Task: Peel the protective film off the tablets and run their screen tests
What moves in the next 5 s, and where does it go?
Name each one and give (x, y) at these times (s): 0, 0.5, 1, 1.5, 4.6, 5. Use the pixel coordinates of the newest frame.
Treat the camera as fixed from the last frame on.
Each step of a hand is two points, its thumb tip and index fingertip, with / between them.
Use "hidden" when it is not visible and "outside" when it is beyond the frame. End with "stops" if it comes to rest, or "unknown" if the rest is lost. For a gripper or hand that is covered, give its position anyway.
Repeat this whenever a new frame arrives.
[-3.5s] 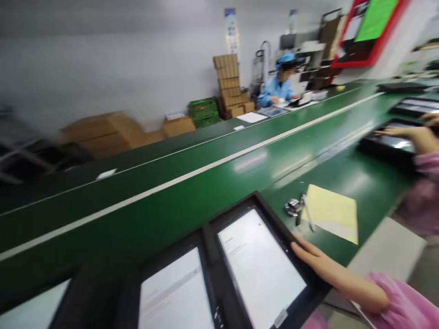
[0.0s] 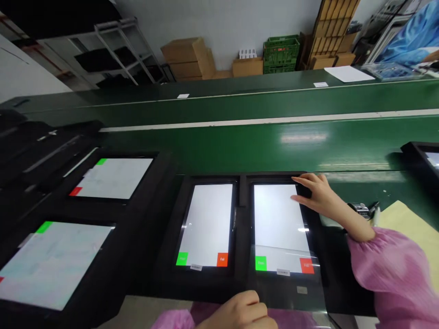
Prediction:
clear protective film: hidden hidden (260, 238) (276, 183) (280, 228) (280, 228)
clear protective film: (206, 225) (206, 225) (206, 225) (206, 225) (203, 225) (217, 197)
right hand: (290, 190)/(290, 183) (314, 173)/(308, 177) unknown

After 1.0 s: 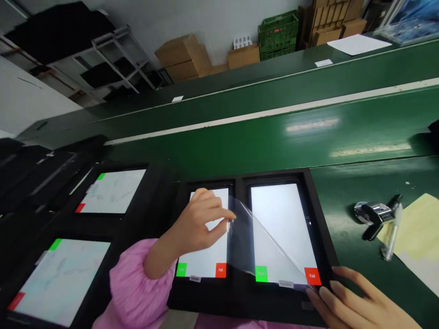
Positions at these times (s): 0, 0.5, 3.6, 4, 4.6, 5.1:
black foam tray with two tablets: (240, 233) (240, 233) (240, 233) (240, 233) (256, 234) (253, 231)
clear protective film: (259, 247) (273, 185) (281, 234) stops
clear protective film: (204, 238) (204, 238) (201, 234) (214, 202) (222, 186) (208, 189)
left hand: (226, 211)/(234, 220) (218, 186)/(226, 181) (163, 219)/(174, 216) (165, 269)/(179, 258) (196, 287)/(186, 266) (191, 284)/(185, 267)

